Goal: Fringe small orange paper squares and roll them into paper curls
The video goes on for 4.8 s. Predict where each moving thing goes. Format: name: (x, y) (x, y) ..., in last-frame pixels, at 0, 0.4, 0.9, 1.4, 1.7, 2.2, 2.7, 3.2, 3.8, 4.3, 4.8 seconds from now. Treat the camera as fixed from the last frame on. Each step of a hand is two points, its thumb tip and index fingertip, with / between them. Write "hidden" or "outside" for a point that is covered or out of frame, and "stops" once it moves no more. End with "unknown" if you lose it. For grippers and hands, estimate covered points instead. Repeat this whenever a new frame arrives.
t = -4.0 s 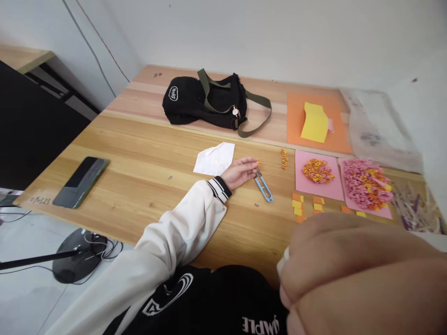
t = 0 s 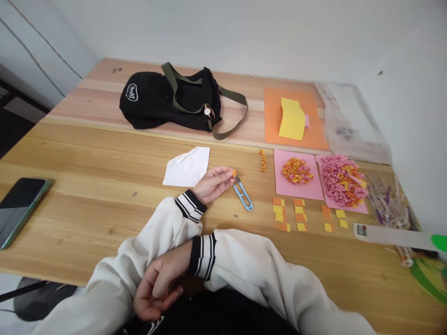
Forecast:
small orange paper curl: (234, 173) (234, 174) (234, 172) (232, 171) (228, 166) (221, 169) stops
left hand: (234, 175)/(231, 173) (233, 175)/(231, 173) (234, 175)/(233, 170) (234, 171)/(231, 176) (230, 167)/(229, 171) (224, 167)/(220, 174) (225, 164)/(217, 178) (227, 165)/(219, 179) (224, 163)/(219, 176) stops
right hand: (155, 310)/(154, 307) (155, 311)/(153, 312) (155, 309)/(155, 318) (154, 310)/(152, 320) (154, 311)/(152, 319) (152, 310)/(151, 321) stops

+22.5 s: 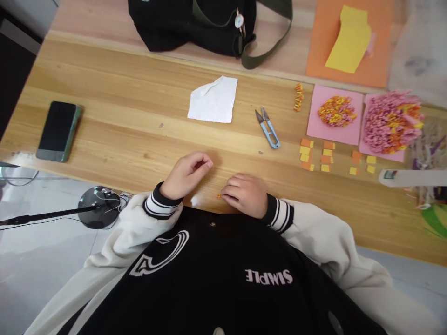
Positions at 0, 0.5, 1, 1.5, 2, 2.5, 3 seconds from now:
small orange paper curl: (219, 195) (251, 163) (265, 153) (271, 138) (316, 113) (323, 97) (321, 100)
left hand: (213, 163)/(209, 170) (245, 171)/(242, 165) (257, 163)/(249, 159) (252, 150)/(247, 147) (283, 126)/(280, 126) (296, 111)/(293, 114) (294, 109)/(291, 112)
right hand: (220, 195)/(223, 196) (247, 168)/(245, 168) (256, 161)/(252, 161) (253, 172)/(250, 150) (253, 170)/(245, 168) (246, 180)/(241, 177) (246, 183)/(239, 180)

